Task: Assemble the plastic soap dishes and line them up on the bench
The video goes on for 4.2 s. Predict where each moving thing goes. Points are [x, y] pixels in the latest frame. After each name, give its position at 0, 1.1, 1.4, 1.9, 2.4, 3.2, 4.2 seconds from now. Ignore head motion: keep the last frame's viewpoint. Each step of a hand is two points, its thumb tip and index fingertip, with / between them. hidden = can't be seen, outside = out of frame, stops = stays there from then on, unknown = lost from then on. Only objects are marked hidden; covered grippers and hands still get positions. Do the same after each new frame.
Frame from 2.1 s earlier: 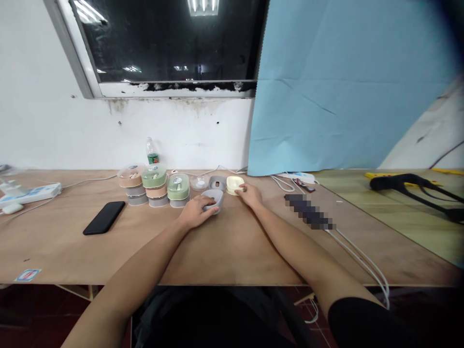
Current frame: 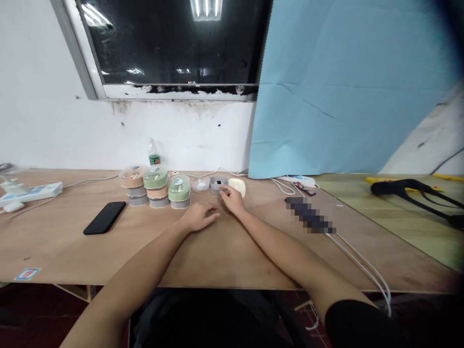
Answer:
green soap dish body: [179, 188] [180, 185] [183, 185] [213, 205] [206, 210] stops
clear soap dish lid: [179, 182] [179, 180] [183, 180] [212, 200] [201, 189] [200, 185] [199, 184]
left hand: [218, 215]/[219, 210] [191, 194]/[184, 179] [191, 197]/[192, 185] [213, 212]/[215, 202] [192, 186]/[192, 182] [206, 202]/[204, 195] [206, 205]/[203, 198]
right hand: [221, 191]/[220, 188] [218, 193]/[217, 192] [217, 194]/[215, 195] [218, 190]/[216, 194] [212, 192]/[212, 188] [202, 177]/[203, 186] [202, 184]/[200, 185]

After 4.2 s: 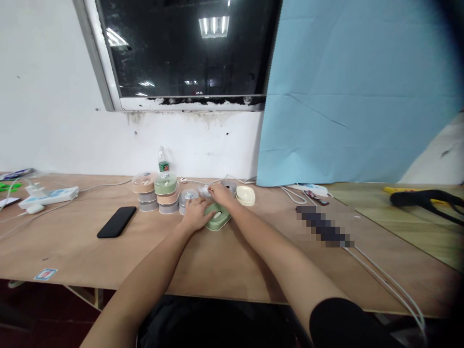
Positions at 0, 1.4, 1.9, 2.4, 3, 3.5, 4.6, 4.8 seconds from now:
green soap dish body: [218, 217] [216, 216] [217, 216] [215, 215] [213, 201] [211, 198] stops
right hand: [210, 191]/[208, 192] [225, 209]/[225, 209] [225, 209]/[224, 211] [222, 226]/[221, 215] [226, 205]/[225, 210] [223, 208]/[223, 210] [225, 207]/[220, 200] [227, 204]/[221, 198]

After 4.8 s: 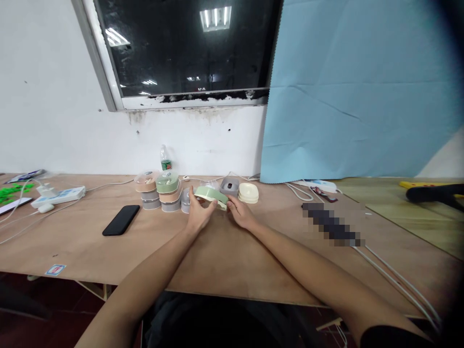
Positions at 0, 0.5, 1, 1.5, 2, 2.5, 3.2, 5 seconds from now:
green soap dish body: [211, 194] [217, 186] [231, 181] stops
gray soap dish body: [186, 201] [186, 201] [186, 201] [186, 201] [186, 201] [186, 201] [186, 201] [199, 200]
clear soap dish lid: [186, 195] [186, 195] [186, 195] [186, 195] [186, 195] [186, 195] [186, 195] [199, 195]
left hand: [216, 201]/[191, 186] [214, 199]/[190, 185] [218, 202]/[197, 186] [222, 209]/[202, 187] [223, 210]/[204, 187] [223, 210]/[204, 187] [224, 212]/[205, 188] [206, 207]/[197, 196]
right hand: [228, 202]/[223, 195] [232, 192]/[229, 196] [240, 183]/[238, 191] [236, 190]/[236, 184] [229, 191]/[232, 183] [227, 190]/[229, 183] [233, 186]/[231, 182] unknown

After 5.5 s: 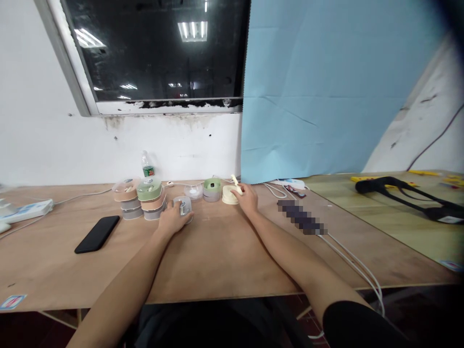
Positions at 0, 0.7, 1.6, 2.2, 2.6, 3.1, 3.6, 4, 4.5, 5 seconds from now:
cream soap dish tray: [237, 185] [230, 192] stops
gray soap dish body: [183, 207] [183, 208] [183, 208] [189, 216] [189, 221] [186, 211] [187, 205] [189, 201] [179, 195] [184, 200]
clear soap dish lid: [183, 202] [183, 203] [183, 203] [183, 195] [184, 190] [193, 192] stops
cream soap dish tray: hidden hidden hidden hidden hidden hidden hidden hidden [211, 180] [246, 181]
left hand: [191, 213]/[181, 203] [191, 213]/[181, 203] [191, 213]/[181, 203] [186, 200]/[179, 192] [183, 199]/[184, 189] [199, 218]/[186, 209] [191, 204]/[188, 206] [187, 199]/[188, 208] [184, 201]/[182, 193] [192, 208]/[190, 199]
right hand: [233, 190]/[237, 184] [232, 197]/[234, 191] [230, 198]/[232, 193] [216, 202]/[214, 196] [189, 208]/[182, 201] [200, 198]/[196, 191] [200, 202]/[194, 190] [203, 196]/[199, 192] [224, 187]/[221, 187] [243, 185]/[247, 185]

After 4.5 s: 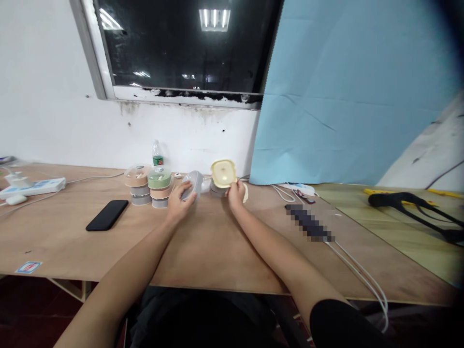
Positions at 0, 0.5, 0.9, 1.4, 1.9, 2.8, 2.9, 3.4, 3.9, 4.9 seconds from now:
gray soap dish body: [191, 186] [196, 191] [198, 192] [196, 186] [195, 185] [225, 166] [224, 170] [223, 154] [210, 169] [219, 180]
cream soap dish tray: [223, 174] [258, 180] [239, 183] [238, 183] [233, 191] stops
green soap dish body: [160, 179] [160, 179] [160, 179] [160, 179] [160, 179] [160, 179] [160, 179] [160, 177] [161, 180] [183, 183]
clear soap dish lid: [160, 173] [160, 173] [160, 173] [160, 173] [160, 173] [160, 173] [160, 173] [160, 172] [162, 175] [183, 177]
left hand: [195, 192]/[192, 185] [201, 200]/[199, 191] [202, 201]/[200, 192] [199, 197]/[197, 189] [202, 199]/[197, 185] [178, 184]/[170, 174] [172, 182]/[161, 171] [168, 183]/[149, 171] [171, 184]/[156, 173] [186, 190]/[174, 174]
right hand: [233, 183]/[230, 183] [252, 183]/[256, 184] [234, 189]/[236, 186] [230, 188]/[232, 183] [202, 204]/[200, 189] [224, 176]/[230, 169] [224, 177]/[229, 170] [224, 164]/[226, 154] [218, 177]/[206, 168] [218, 182]/[214, 180]

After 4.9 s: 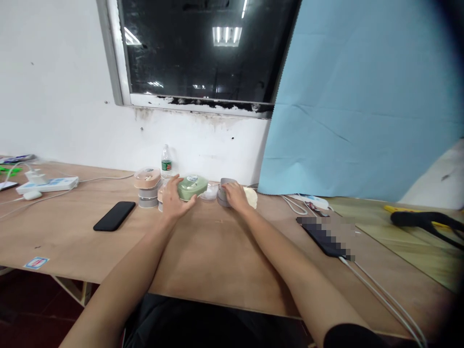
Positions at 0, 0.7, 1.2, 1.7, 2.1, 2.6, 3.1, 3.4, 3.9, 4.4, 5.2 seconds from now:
green soap dish body: [192, 188] [210, 208] [210, 212] [201, 218] [201, 218] [208, 214] [208, 213] [210, 206] [214, 203] [205, 192] [215, 205]
clear soap dish lid: [192, 182] [210, 202] [209, 206] [204, 199] [200, 193] [205, 183] [206, 189] stops
cream soap dish tray: hidden hidden hidden hidden hidden hidden hidden [217, 211] [221, 210] [252, 179] [247, 190]
left hand: [194, 195]/[183, 178] [208, 213]/[205, 195] [206, 221]/[204, 199] unknown
right hand: [226, 189]/[222, 186] [226, 192]/[220, 186] [220, 199]/[215, 194] [207, 204]/[209, 190] [197, 203]/[193, 198] [208, 187]/[204, 183] [210, 190]/[203, 187] [229, 200]/[226, 193] [231, 205]/[228, 205] [263, 194]/[265, 199] [253, 198]/[250, 194]

